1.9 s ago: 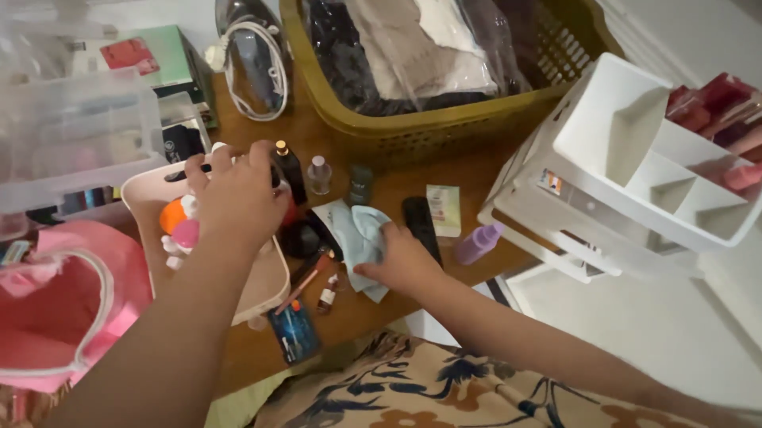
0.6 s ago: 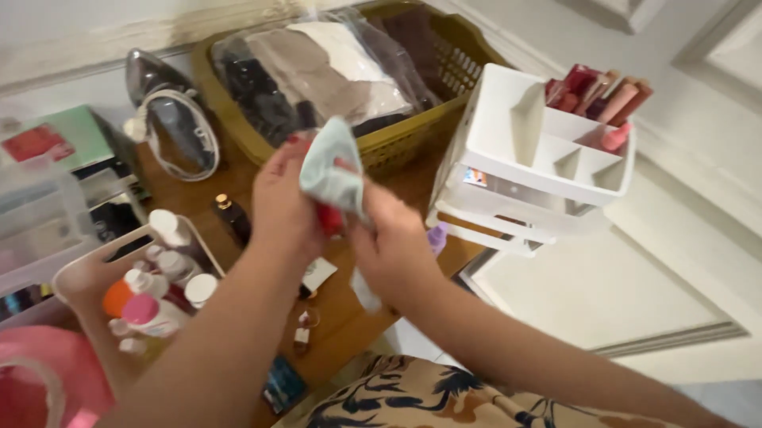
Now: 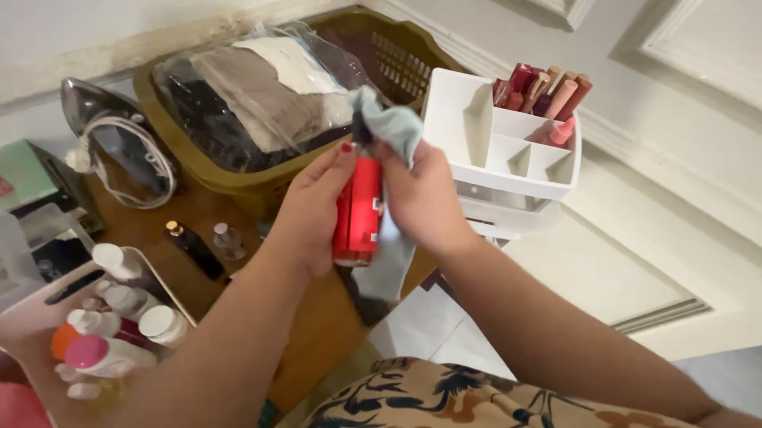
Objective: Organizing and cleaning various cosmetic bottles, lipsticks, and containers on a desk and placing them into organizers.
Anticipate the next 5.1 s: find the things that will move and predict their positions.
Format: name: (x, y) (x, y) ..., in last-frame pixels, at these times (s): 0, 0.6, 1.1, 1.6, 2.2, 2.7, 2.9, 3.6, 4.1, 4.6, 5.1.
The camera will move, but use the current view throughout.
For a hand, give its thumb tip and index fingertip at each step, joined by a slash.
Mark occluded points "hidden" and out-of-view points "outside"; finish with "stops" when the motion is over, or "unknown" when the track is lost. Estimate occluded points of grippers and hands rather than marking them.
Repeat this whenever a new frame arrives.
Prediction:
red-labeled spray bottle: (358, 208) (379, 206) (377, 214) (350, 196) (317, 217) (317, 221) (345, 219) (350, 186) (378, 198) (278, 224) (214, 205)
small black bottle cap: (361, 128) (377, 129) (399, 161) (372, 173) (292, 142) (315, 135) (324, 133) (351, 125) hidden hidden hidden
light blue cloth: (393, 137) (426, 212) (464, 207) (441, 214) (326, 157) (310, 159) (355, 146) (381, 172) (400, 118) (362, 189) (238, 237)
left hand: (346, 152)/(365, 149) (359, 149)/(371, 133) (386, 178)/(376, 149) (376, 200)/(349, 162) (293, 162)/(305, 165) (289, 162)/(317, 163) (325, 164)/(342, 171) (325, 141)/(338, 138) (378, 159)/(377, 129) (243, 199)/(269, 189) (200, 201)/(233, 200)
right hand: (383, 146)/(371, 134) (430, 172)/(412, 156) (413, 161)/(399, 158) (385, 156)/(380, 169) (328, 186)/(323, 178) (316, 191)/(314, 150) (350, 160)/(340, 169) (373, 190)/(362, 177) (403, 134)/(388, 133) (379, 169)/(368, 163) (262, 277)/(252, 244)

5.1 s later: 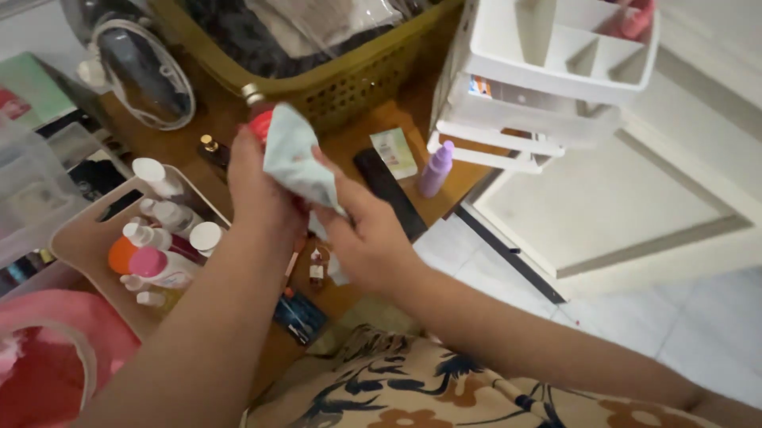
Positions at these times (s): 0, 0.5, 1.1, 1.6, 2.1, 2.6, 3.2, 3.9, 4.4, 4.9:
red-labeled spray bottle: (261, 128) (355, 157) (539, 210) (644, 244) (600, 263) (570, 289) (483, 226) (461, 223) (453, 229) (453, 224)
small black bottle cap: hidden (535, 317) hidden hidden hidden hidden hidden hidden hidden (485, 215)
light blue cloth: (298, 164) (401, 207) (564, 301) (640, 326) (643, 243) (599, 271) (498, 210) (475, 211) (465, 217) (472, 215)
left hand: (246, 124)/(281, 122) (323, 104)/(345, 118) (508, 186)/(524, 171) (651, 229)/(609, 201) (596, 227)/(584, 211) (575, 235)/(576, 262) (471, 189)/(483, 209) (455, 197)/(458, 209) (449, 206)/(450, 215) (466, 210)/(451, 207)
right hand: (326, 208)/(312, 172) (400, 224)/(385, 211) (594, 246)/(554, 242) (673, 284)/(634, 276) (648, 272)/(616, 257) (605, 254)/(590, 246) (524, 221)/(513, 222) (554, 286)/(558, 283) (562, 299)/(567, 300) (491, 210)/(487, 209)

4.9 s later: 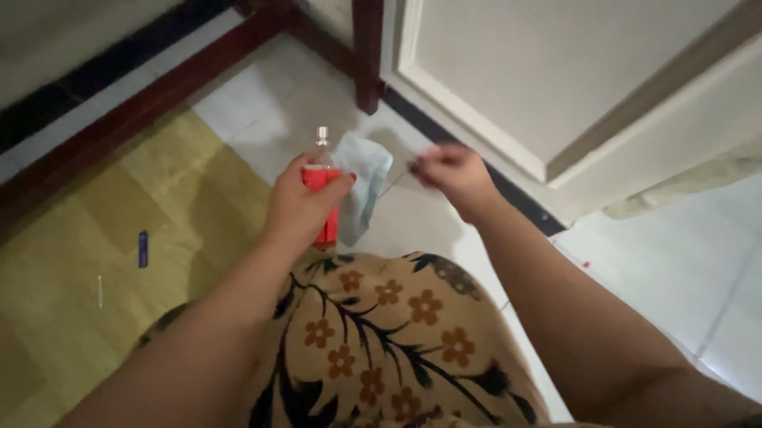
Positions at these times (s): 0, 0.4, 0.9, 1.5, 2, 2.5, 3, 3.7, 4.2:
red-labeled spray bottle: (323, 196) (300, 251) hidden hidden hidden hidden hidden hidden hidden
small black bottle cap: (414, 166) (339, 206) hidden hidden hidden hidden hidden hidden hidden
light blue cloth: (362, 181) (358, 234) outside hidden hidden hidden hidden hidden hidden
left hand: (346, 174)/(330, 162) (335, 244)/(318, 202) outside unknown
right hand: (420, 162)/(418, 157) (363, 185)/(352, 149) unknown

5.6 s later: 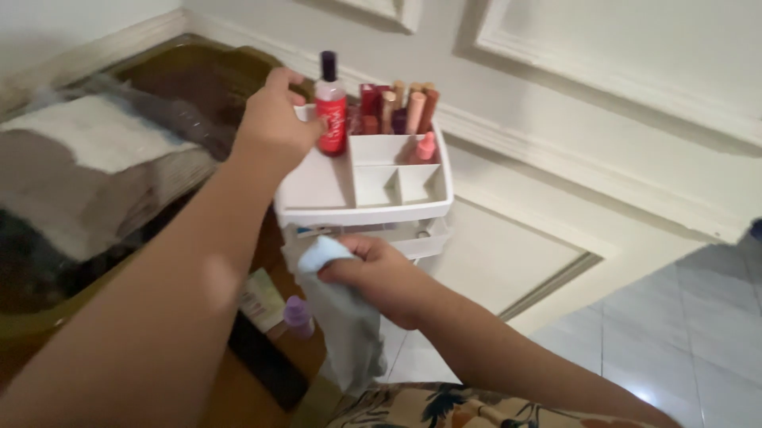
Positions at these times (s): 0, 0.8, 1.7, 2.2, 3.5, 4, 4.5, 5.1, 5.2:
red-labeled spray bottle: (331, 119) (364, 111) stops
small black bottle cap: (329, 65) (369, 55) stops
light blue cloth: (342, 303) (125, 399) (235, 407) (245, 402) (248, 414) outside outside outside outside
left hand: (322, 129)/(298, 86) outside/(113, 399) (73, 378)/(74, 353) (148, 366)/(139, 331) outside outside outside outside outside
right hand: (325, 275)/(315, 267) (123, 337)/(109, 318) (224, 415)/(218, 365) (233, 408)/(223, 370) (244, 423)/(223, 387) outside/(222, 412) outside/(231, 408) outside/(251, 407) outside/(253, 410)

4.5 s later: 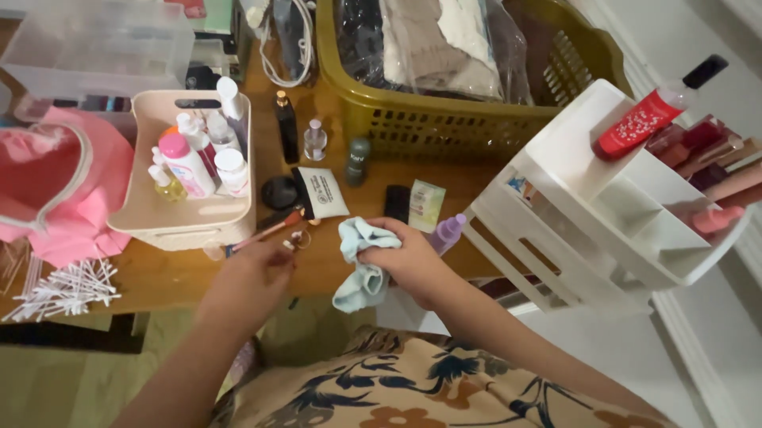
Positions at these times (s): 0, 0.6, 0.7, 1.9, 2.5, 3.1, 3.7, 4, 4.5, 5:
light blue cloth: (362, 259) (371, 274) (371, 277) (357, 240) (353, 216) (353, 208) (348, 193) (302, 144) (294, 119) (323, 83)
black perfume bottle with gold nozzle: (287, 128) (287, 128) (287, 128) (287, 128) (287, 128) (287, 128) (287, 128) (287, 128) (283, 130) (292, 98)
small clear plastic cap: (214, 251) (214, 251) (214, 251) (221, 193) (225, 186) (269, 87) (249, 124) (227, 216) hidden hidden
left hand: (290, 267)/(289, 258) (220, 271)/(205, 266) (216, 262)/(204, 259) (232, 199)/(217, 183) (228, 194)/(227, 185) (267, 92)/(272, 76) (254, 132)/(258, 121) (225, 225)/(235, 212) (240, 246)/(248, 235) (233, 72)/(218, 13)
right hand: (361, 256)/(360, 229) (370, 271)/(368, 242) (370, 272)/(367, 244) (356, 236)/(355, 211) (354, 212)/(354, 193) (353, 201)/(354, 183) (346, 189)/(349, 148) (288, 148)/(309, 114) (268, 135)/(297, 114) (298, 94)/(317, 79)

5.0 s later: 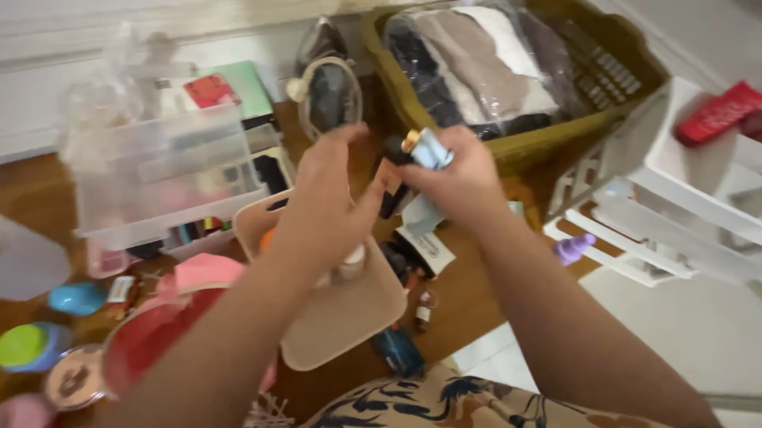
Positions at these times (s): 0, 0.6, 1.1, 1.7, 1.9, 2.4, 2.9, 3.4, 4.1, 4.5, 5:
light blue cloth: (430, 155) (584, 136) (625, 107) (633, 127) (624, 131) (613, 116) (623, 120) (632, 96) (598, 114) (529, 163) (560, 116)
black perfume bottle with gold nozzle: (396, 172) (524, 141) (571, 128) (502, 85) (512, 89) (542, 126) (536, 150) (553, 167) (527, 132) (489, 116) (510, 130)
left hand: (378, 176)/(361, 128) (526, 142)/(512, 128) (566, 147)/(559, 125) (503, 74)/(492, 73) (517, 86)/(499, 75) (553, 119)/(534, 118) (524, 120)/(541, 138) (576, 182)/(566, 172) (537, 98)/(534, 117) (490, 81)/(508, 110) (485, 97)/(523, 105)
right hand: (409, 170)/(420, 151) (575, 137)/(593, 107) (619, 120)/(630, 84) (634, 114)/(640, 92) (629, 114)/(632, 99) (618, 104)/(628, 85) (627, 95)/(611, 82) (629, 82)/(613, 72) (609, 96)/(602, 86) (534, 167)/(539, 137) (558, 143)/(561, 100)

